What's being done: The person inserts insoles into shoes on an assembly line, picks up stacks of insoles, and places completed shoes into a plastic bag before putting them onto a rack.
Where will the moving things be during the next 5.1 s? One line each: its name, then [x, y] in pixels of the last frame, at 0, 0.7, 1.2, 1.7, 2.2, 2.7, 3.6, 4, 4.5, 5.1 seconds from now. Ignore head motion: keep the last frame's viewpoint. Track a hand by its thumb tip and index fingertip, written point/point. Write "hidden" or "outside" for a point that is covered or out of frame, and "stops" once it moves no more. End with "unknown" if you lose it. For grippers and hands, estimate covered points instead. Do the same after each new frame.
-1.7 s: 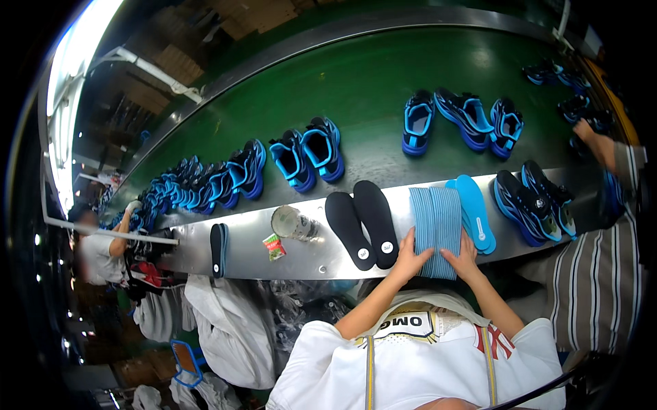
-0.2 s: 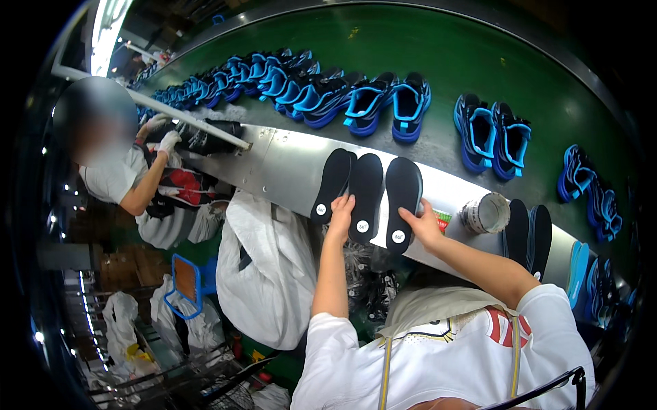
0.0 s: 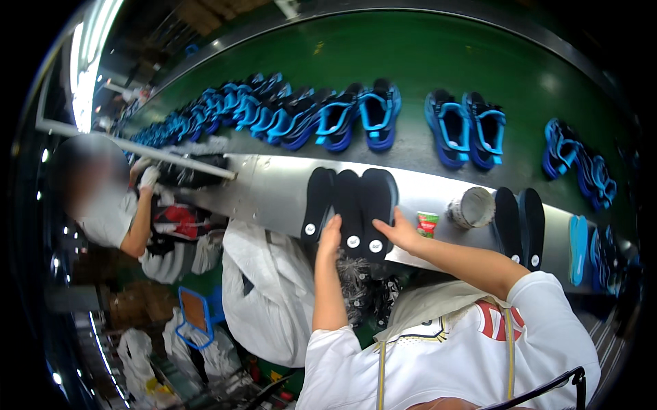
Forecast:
stack of black and blue insoles: [348, 208] [389, 211] stops
stack of black and blue insoles: [378, 211] [418, 215] stops
pile of black insoles: [506, 223] [505, 220] [555, 243] [595, 226] stops
pile of black insoles: [531, 228] [535, 228] [570, 246] [600, 233] stops
black insole with blue underside: hidden hidden hidden [596, 186] [563, 162] [566, 165] [559, 165] [560, 166] stops
left hand: [335, 216]/[341, 215] [497, 217]/[480, 215] [545, 224]/[530, 233] [561, 134]/[553, 133] [565, 141]/[556, 146] [566, 144]/[561, 142] [560, 141]/[556, 140] [569, 149]/[568, 142] [567, 164]/[573, 156] [562, 155]/[561, 143]
right hand: [375, 223]/[395, 210] [499, 250]/[512, 223] [539, 275]/[554, 254] [597, 217]/[600, 210] [567, 174]/[566, 173] [570, 182]/[569, 181] [557, 180]/[554, 178] [557, 179]/[552, 172] [543, 163]/[541, 154] [561, 188]/[562, 189]

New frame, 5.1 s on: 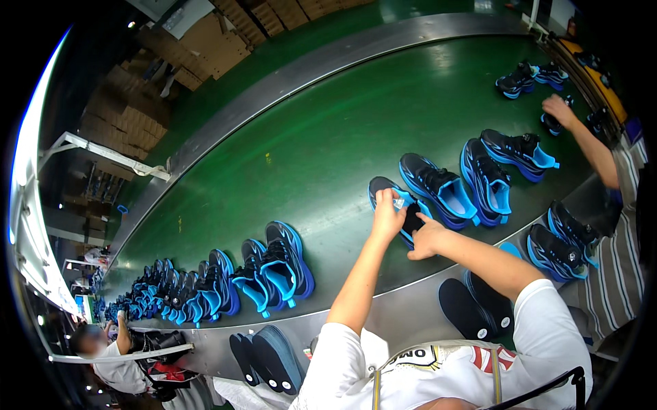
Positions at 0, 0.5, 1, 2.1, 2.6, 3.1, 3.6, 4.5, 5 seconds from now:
black and blue sneaker: [438, 190] [438, 190] [436, 191] [443, 204] [444, 204] [443, 203] [447, 198] stops
black insole with blue underside: hidden [491, 285] [502, 257] [445, 204] [444, 202] [448, 207] [452, 212] stops
left hand: [404, 207]/[394, 196] [370, 175]/[367, 180] [443, 178]/[428, 157] [440, 178]/[430, 189] [440, 179]/[430, 190] [441, 179]/[431, 187] [444, 198]/[436, 180] [431, 183]/[426, 180] [479, 167]/[469, 153]
right hand: [411, 253]/[425, 241] [486, 299]/[492, 278] [515, 286]/[519, 267] [459, 221]/[459, 218] [446, 214]/[448, 213] [458, 219]/[442, 208] [454, 240]/[463, 231] [484, 273]/[486, 255] [500, 314]/[509, 295]

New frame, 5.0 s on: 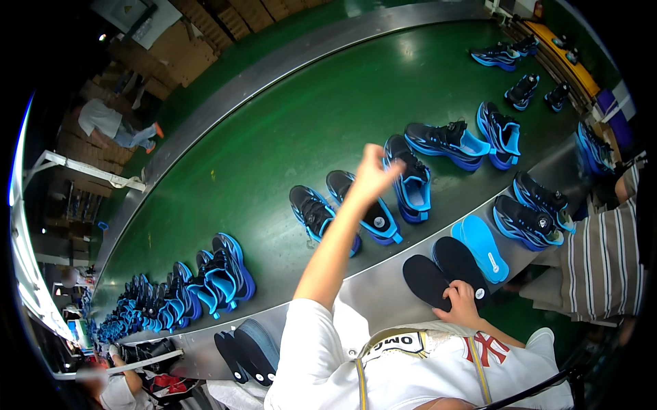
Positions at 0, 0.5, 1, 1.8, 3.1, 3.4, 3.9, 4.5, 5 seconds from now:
black and blue sneaker: [409, 178] [409, 184] [411, 184] [417, 184] stops
black insole with blue underside: [430, 282] [449, 190] [419, 181] [425, 185] [463, 188] [450, 184] [441, 176] [426, 176] [428, 178]
left hand: [387, 167]/[376, 155] [409, 161]/[401, 175] [407, 158]/[405, 179] [416, 160]/[408, 163] [418, 163]/[405, 161] [417, 165]/[405, 167] [415, 161]/[408, 167] stops
right hand: [437, 310]/[444, 291] [470, 214]/[470, 210] [427, 192]/[427, 189] [437, 205]/[438, 197] [490, 215]/[486, 195] [474, 208]/[471, 193] [466, 183]/[463, 180] [428, 188]/[429, 185] [447, 193]/[446, 191]

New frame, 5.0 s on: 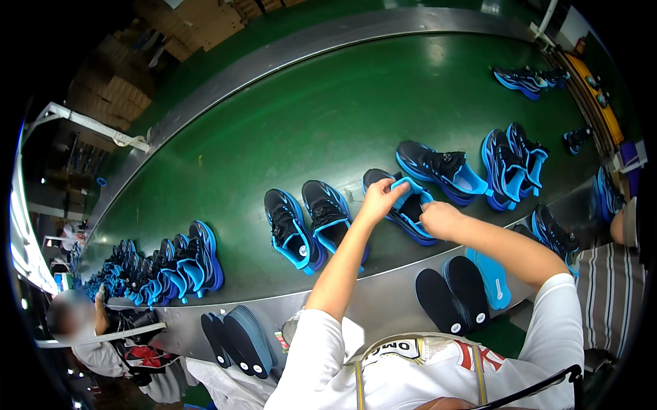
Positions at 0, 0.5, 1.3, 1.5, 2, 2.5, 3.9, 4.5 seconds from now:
black and blue sneaker: [402, 206] [408, 206] [407, 195] [408, 194] [407, 194] [406, 206] [399, 207] [395, 218]
black insole with blue underside: [412, 207] [418, 206] [419, 206] [419, 206] [420, 206] [425, 210] stops
left hand: [406, 185]/[398, 185] [411, 188]/[403, 190] [426, 195]/[416, 180] [428, 197]/[420, 179] [416, 175]/[403, 162] [404, 207]/[397, 207] [426, 228]/[426, 227] [411, 229]/[410, 228]
right hand: [429, 226]/[428, 224] [425, 219]/[425, 217] [406, 209]/[397, 200] [405, 208]/[398, 200] [423, 235]/[440, 229] [435, 261]/[438, 253] [438, 249]/[442, 237] [439, 253]/[442, 238]

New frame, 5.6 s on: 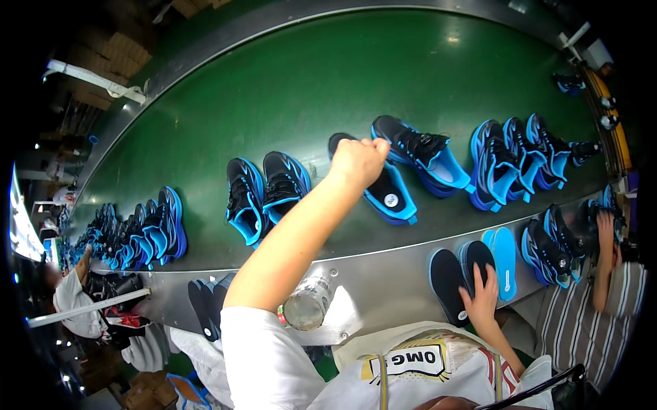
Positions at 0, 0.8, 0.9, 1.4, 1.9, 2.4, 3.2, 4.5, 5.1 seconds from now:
black and blue sneaker: [372, 178] [355, 179] stops
black and blue sneaker: [422, 155] [423, 156] [421, 160] [425, 171] [429, 175] [423, 174] [436, 179] [418, 170] [418, 170]
black and blue sneaker: [492, 164] [492, 164] [492, 164] [492, 164] [492, 164] [492, 164] [492, 164] [494, 166] [476, 173]
black insole with blue underside: [477, 269] [516, 217] [501, 206] [450, 182] [439, 179] [432, 179] [454, 182] stops
black insole with blue underside: hidden hidden hidden hidden hidden hidden hidden [519, 266] [486, 174]
left hand: [372, 156]/[372, 147] [412, 125]/[400, 130] [413, 128]/[404, 144] [426, 150]/[415, 161] [428, 151]/[421, 157] [428, 151]/[422, 157] [439, 183]/[430, 178] [510, 161]/[505, 143] [489, 145]/[475, 158]
right hand: [465, 288]/[477, 265] [507, 218]/[504, 216] [487, 199]/[486, 200] [439, 201]/[443, 190] [434, 193]/[434, 191] [432, 193]/[432, 187] [462, 236]/[466, 228] [517, 291]/[530, 267] [491, 190]/[489, 189]

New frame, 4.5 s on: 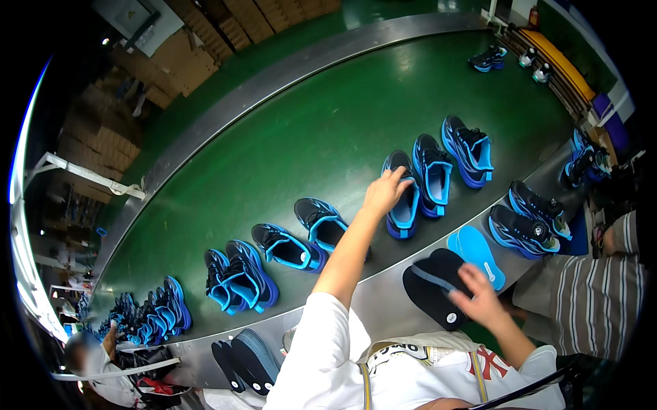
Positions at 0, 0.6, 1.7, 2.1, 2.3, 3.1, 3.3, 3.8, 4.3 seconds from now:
black and blue sneaker: [400, 195] [385, 207] [386, 204] [386, 205] [386, 205] [387, 203] [385, 199] [384, 193] [391, 200]
black insole with blue underside: [441, 276] [393, 205] [394, 203] [394, 206] [395, 207] [397, 207] [398, 206] [400, 206] [406, 207]
left hand: [409, 184]/[402, 169] [384, 180]/[377, 196] [390, 180]/[385, 195] [388, 182]/[382, 197] [387, 183]/[381, 200] [403, 188]/[393, 184] [401, 190]/[389, 182] [392, 182]/[387, 174] [396, 207]/[389, 206]
right hand: [454, 298]/[461, 272] [404, 217]/[404, 216] [406, 217]/[406, 216] [403, 218]/[403, 216] [404, 219]/[404, 217] [396, 220]/[393, 216] [393, 217]/[390, 213] [404, 231]/[411, 222] [428, 251]/[425, 244]

